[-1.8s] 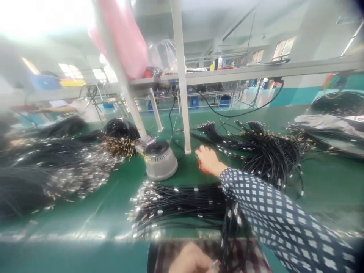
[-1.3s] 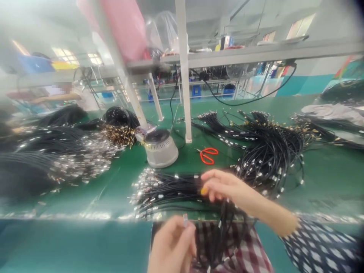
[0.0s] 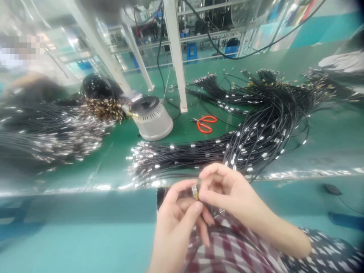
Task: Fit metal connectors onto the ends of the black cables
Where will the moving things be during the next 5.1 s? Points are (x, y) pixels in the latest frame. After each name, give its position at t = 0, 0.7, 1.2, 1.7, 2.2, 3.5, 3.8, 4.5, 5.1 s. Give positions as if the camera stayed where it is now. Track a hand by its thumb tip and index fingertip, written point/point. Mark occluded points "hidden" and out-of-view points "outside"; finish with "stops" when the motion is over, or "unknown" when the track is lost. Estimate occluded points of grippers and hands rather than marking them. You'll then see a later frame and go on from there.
small bunch of black cables: hidden hidden hidden hidden hidden hidden hidden (171, 184) (198, 98)
left hand: (199, 198)/(195, 186) (202, 198)/(195, 185) (193, 190)/(193, 184) (198, 195)/(193, 203) (201, 192)/(197, 199) (154, 205)/(166, 221) (168, 210)/(171, 224) (169, 200)/(173, 191) (172, 156)/(176, 147)
right hand: (198, 194)/(201, 181) (199, 193)/(201, 181) (200, 192)/(202, 183) (200, 191)/(204, 179) (198, 188)/(208, 174) (199, 171)/(194, 164) (186, 186)/(181, 163) (183, 178)/(185, 178) (204, 118)/(198, 129)

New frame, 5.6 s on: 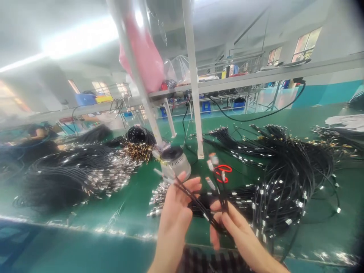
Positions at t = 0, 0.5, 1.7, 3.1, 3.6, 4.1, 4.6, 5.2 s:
red-handled scissors: (222, 172) (222, 172) (222, 172) (222, 172) (222, 172) (219, 174) (220, 168) (269, 174)
small bunch of black cables: (216, 212) (216, 212) (211, 204) (229, 211) (209, 211) (212, 215) (212, 217) (220, 219)
left hand: (184, 201)/(184, 175) (198, 194)/(203, 190) (222, 197)/(223, 201) (249, 217)/(244, 201) (231, 207)/(229, 208) (235, 215)/(231, 215) (240, 221)/(229, 226) (249, 224)/(242, 233)
right hand: (222, 212)/(211, 213) (227, 214)/(215, 212) (225, 222)/(212, 222) (235, 246)/(221, 236) (232, 187)/(227, 194) (220, 172)/(221, 167) (222, 168)/(223, 167) (269, 176)/(260, 181)

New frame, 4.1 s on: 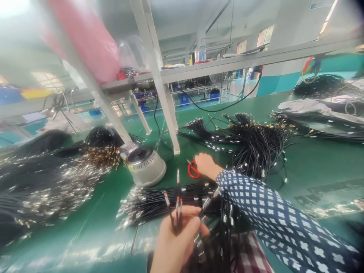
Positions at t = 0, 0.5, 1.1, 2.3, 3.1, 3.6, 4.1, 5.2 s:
red-handled scissors: (195, 168) (195, 162) (232, 165) (250, 215) (277, 243) (267, 220) (252, 198) (251, 196)
small bunch of black cables: (179, 220) (178, 223) (185, 223) (187, 231) (194, 237) (193, 231) (206, 217) (203, 217)
left hand: (200, 215)/(199, 213) (205, 220)/(196, 226) (212, 223)/(208, 232) (213, 233)/(217, 235) (223, 246)/(229, 249) (221, 244)/(224, 246) (227, 231)/(223, 238) (226, 226)/(223, 229)
right hand: (195, 167)/(196, 161) (195, 163)/(197, 161) (231, 167)/(225, 172) (231, 228)/(246, 221) (266, 234)/(291, 236) (248, 226)/(271, 226) (221, 214)/(243, 205) (222, 212)/(232, 200)

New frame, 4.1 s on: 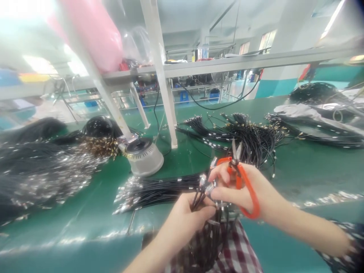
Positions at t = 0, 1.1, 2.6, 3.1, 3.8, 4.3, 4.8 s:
red-handled scissors: (239, 178) (239, 179) (246, 156) (245, 183) (241, 203) (241, 208) (237, 210)
small bunch of black cables: (199, 197) (196, 197) (200, 197) (196, 204) (181, 207) (181, 209) (175, 211)
left hand: (216, 210)/(212, 216) (216, 203)/(213, 209) (209, 200)/(208, 203) (207, 210)/(206, 197) (200, 205)/(199, 205) (200, 206)/(198, 206) (196, 207)/(191, 205)
right hand: (212, 192)/(231, 186) (213, 192)/(222, 183) (218, 165)/(231, 162) (218, 190)/(229, 190) (229, 213)/(256, 205) (236, 207)/(254, 211) (227, 214)/(250, 218)

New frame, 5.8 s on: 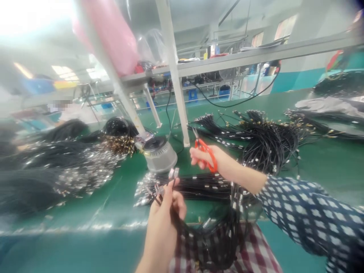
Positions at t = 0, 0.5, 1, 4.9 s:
small bunch of black cables: (168, 197) (154, 222) (142, 222) hidden
left hand: (171, 184)/(178, 182) (165, 211)/(166, 208) (161, 207)/(163, 207) unknown
right hand: (189, 153)/(195, 164) (184, 168)/(184, 167) (169, 198)/(158, 180) unknown

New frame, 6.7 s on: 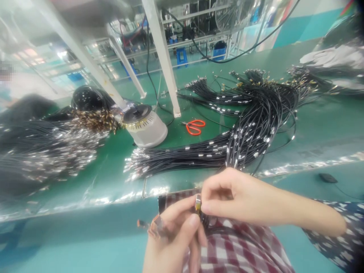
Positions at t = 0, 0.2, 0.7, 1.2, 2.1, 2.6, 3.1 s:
small bunch of black cables: (165, 230) (165, 231) (163, 235) (143, 228) (143, 231) stops
small piece of yellow tape: (198, 206) (198, 206) (195, 207) (179, 207) (176, 210) (173, 205) hidden
left hand: (194, 215)/(197, 200) (194, 215)/(197, 200) (194, 214)/(195, 202) (174, 203)/(177, 209) (177, 212)/(173, 222) (178, 209)/(177, 218) (178, 209)/(181, 220)
right hand: (206, 210)/(213, 218) (206, 208)/(215, 218) (204, 209)/(209, 219) (189, 196)/(195, 202) (180, 206)/(184, 220) (174, 204)/(183, 213) (170, 209)/(179, 209)

